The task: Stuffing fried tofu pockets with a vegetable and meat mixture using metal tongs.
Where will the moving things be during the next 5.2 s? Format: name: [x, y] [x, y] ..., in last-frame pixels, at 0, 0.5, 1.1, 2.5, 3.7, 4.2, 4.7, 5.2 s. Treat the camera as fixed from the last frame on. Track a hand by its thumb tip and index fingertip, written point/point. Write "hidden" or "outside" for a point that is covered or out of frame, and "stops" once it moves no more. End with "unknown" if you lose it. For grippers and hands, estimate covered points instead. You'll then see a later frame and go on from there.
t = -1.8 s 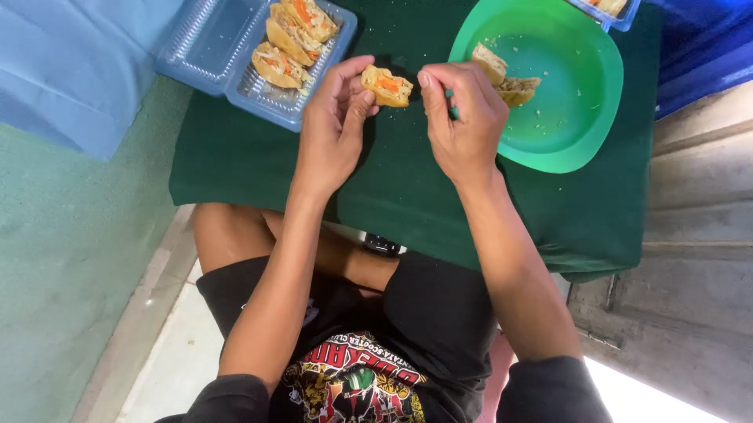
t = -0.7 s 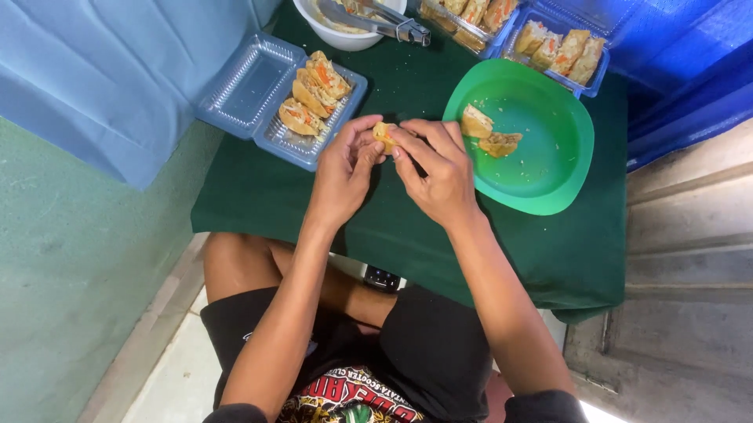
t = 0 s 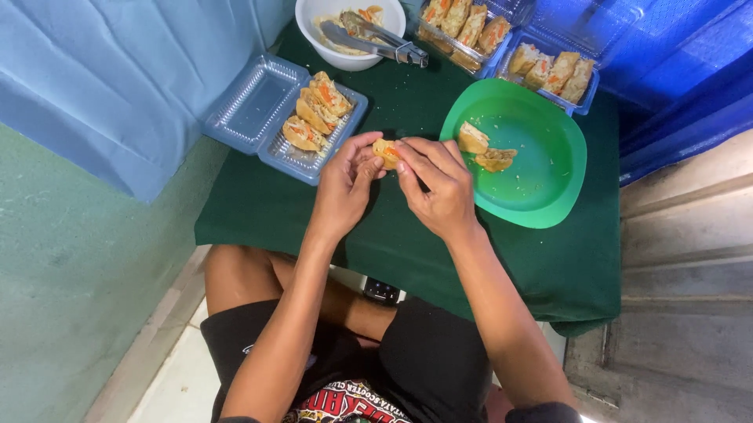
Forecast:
fried tofu pocket stuffed with carrot filling: [387, 153] [393, 155] [397, 157] [415, 167] [409, 184] stops
left hand: [377, 159]/[380, 133] [379, 159]/[381, 134] [378, 162]/[381, 138] [399, 175]/[402, 150] [416, 189]/[415, 180] [397, 167]/[407, 163] [400, 177]/[407, 169] [401, 182]/[406, 172]
right hand: [401, 158]/[394, 144] [415, 149]/[406, 142] [450, 137]/[442, 133] [418, 192]/[435, 158] [413, 196]/[417, 174] [412, 193]/[420, 169] [416, 189]/[420, 166] [413, 184]/[406, 178]

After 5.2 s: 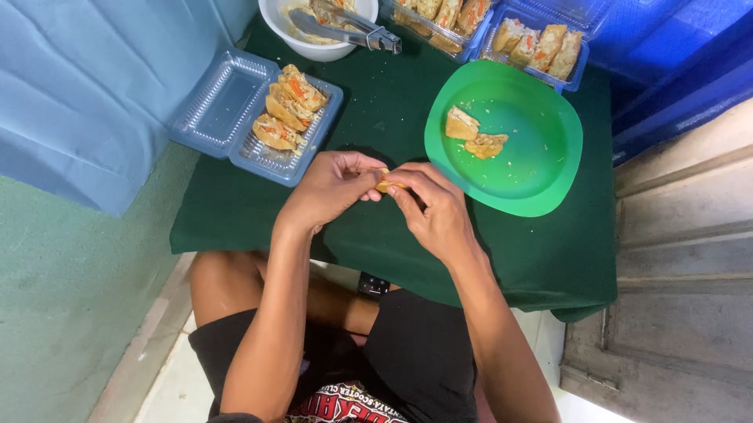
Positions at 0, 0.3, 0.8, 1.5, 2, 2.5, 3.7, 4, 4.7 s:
left hand: [381, 182]/[386, 172] [379, 169]/[383, 162] [387, 192]/[386, 162] [377, 193]/[377, 163] [377, 193]/[379, 165] [373, 192]/[372, 160] [379, 198]/[383, 164] [377, 195]/[390, 184] [380, 198]/[393, 188]
right hand: [392, 185]/[383, 179] [392, 186]/[386, 175] [414, 175]/[406, 170] [430, 171]/[422, 190] [409, 182]/[397, 173] [416, 179]/[409, 175] [393, 191]/[405, 157] [392, 193]/[406, 157] [396, 197]/[405, 171]

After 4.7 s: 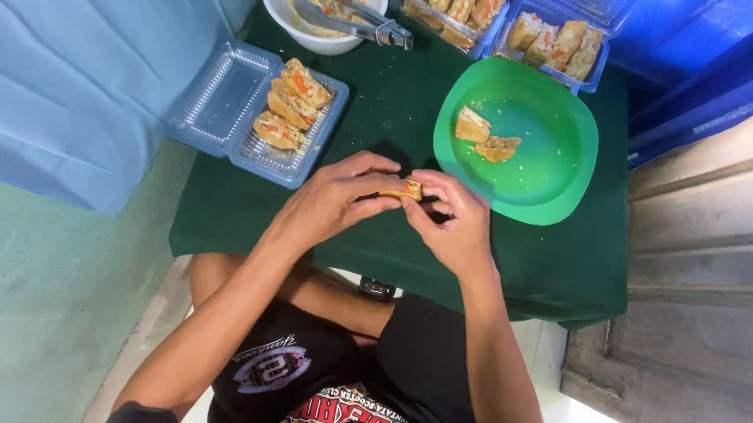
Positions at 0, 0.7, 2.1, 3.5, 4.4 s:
fried tofu pocket stuffed with carrot filling: [402, 189] [399, 184] [262, 141] [261, 152] [261, 152]
left hand: [391, 202]/[404, 192] [374, 176]/[382, 171] [242, 152]/[233, 123] [427, 111]/[426, 61] [435, 148]/[455, 140]
right hand: [406, 200]/[416, 173] [406, 197]/[418, 169] [299, 165]/[297, 137] [435, 118]/[413, 88] [475, 73]/[467, 44]

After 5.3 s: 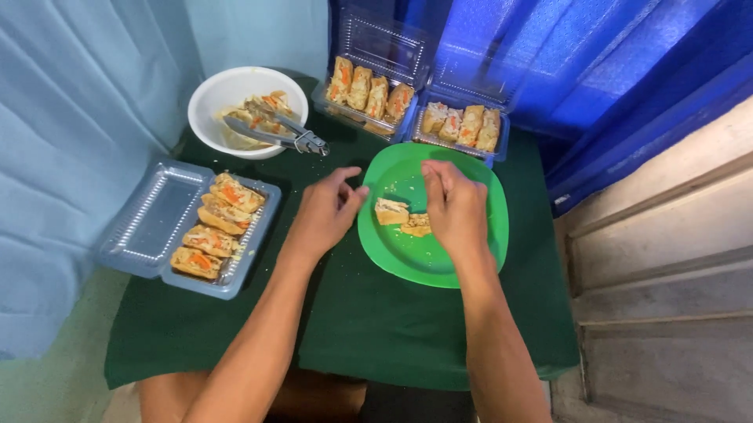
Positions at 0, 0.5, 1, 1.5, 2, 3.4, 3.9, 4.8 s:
pale open fried tofu pocket: [392, 211] [392, 211] [392, 211] [392, 211] [392, 211] [385, 186] [384, 187] [386, 192]
left hand: [361, 193]/[359, 174] [355, 173]/[370, 182] [373, 182]/[365, 134] [349, 216]/[360, 202] [348, 222]/[355, 200] [382, 195]/[383, 173] [380, 197]/[384, 178] [376, 198]/[384, 176]
right hand: [427, 172]/[418, 171] [428, 169]/[419, 170] [385, 192]/[369, 162] [430, 160]/[420, 133] [407, 204]/[401, 197] [392, 196]/[387, 177] stops

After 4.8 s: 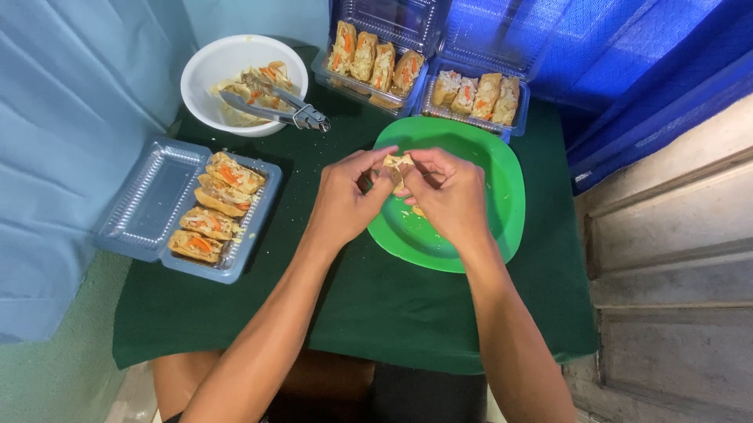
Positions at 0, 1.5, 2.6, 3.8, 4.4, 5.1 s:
pale open fried tofu pocket: [398, 169] [401, 173] [402, 172] [379, 161] [366, 153] [371, 152]
left hand: [387, 175]/[396, 152] [391, 183]/[401, 145] [406, 202]/[403, 146] [386, 189]/[372, 146] [376, 182]/[356, 144] [378, 184]/[365, 147]
right hand: [404, 171]/[403, 158] [398, 172]/[405, 160] [410, 170]/[410, 157] [444, 158]/[432, 146] [466, 181]/[442, 169] [416, 186]/[397, 170]

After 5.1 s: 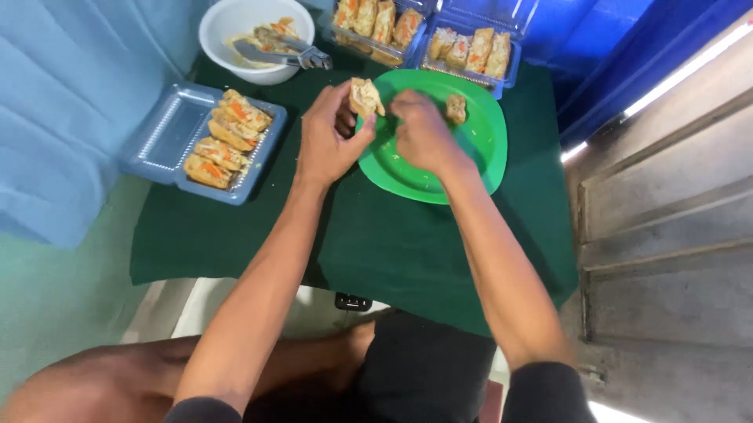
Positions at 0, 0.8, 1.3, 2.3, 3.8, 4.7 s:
pale open fried tofu pocket: [366, 98] [357, 99] [365, 107] [332, 85] [286, 97] [317, 115]
left hand: [372, 120]/[360, 84] [365, 120]/[348, 86] [375, 127]/[354, 91] [348, 106]/[315, 63] [301, 135]/[269, 83] [338, 140]/[330, 158]
right hand: [408, 131]/[390, 116] [406, 145]/[371, 139] [411, 182]/[399, 190] [414, 145]/[412, 131] [356, 71]/[344, 41] [381, 109]/[401, 129]

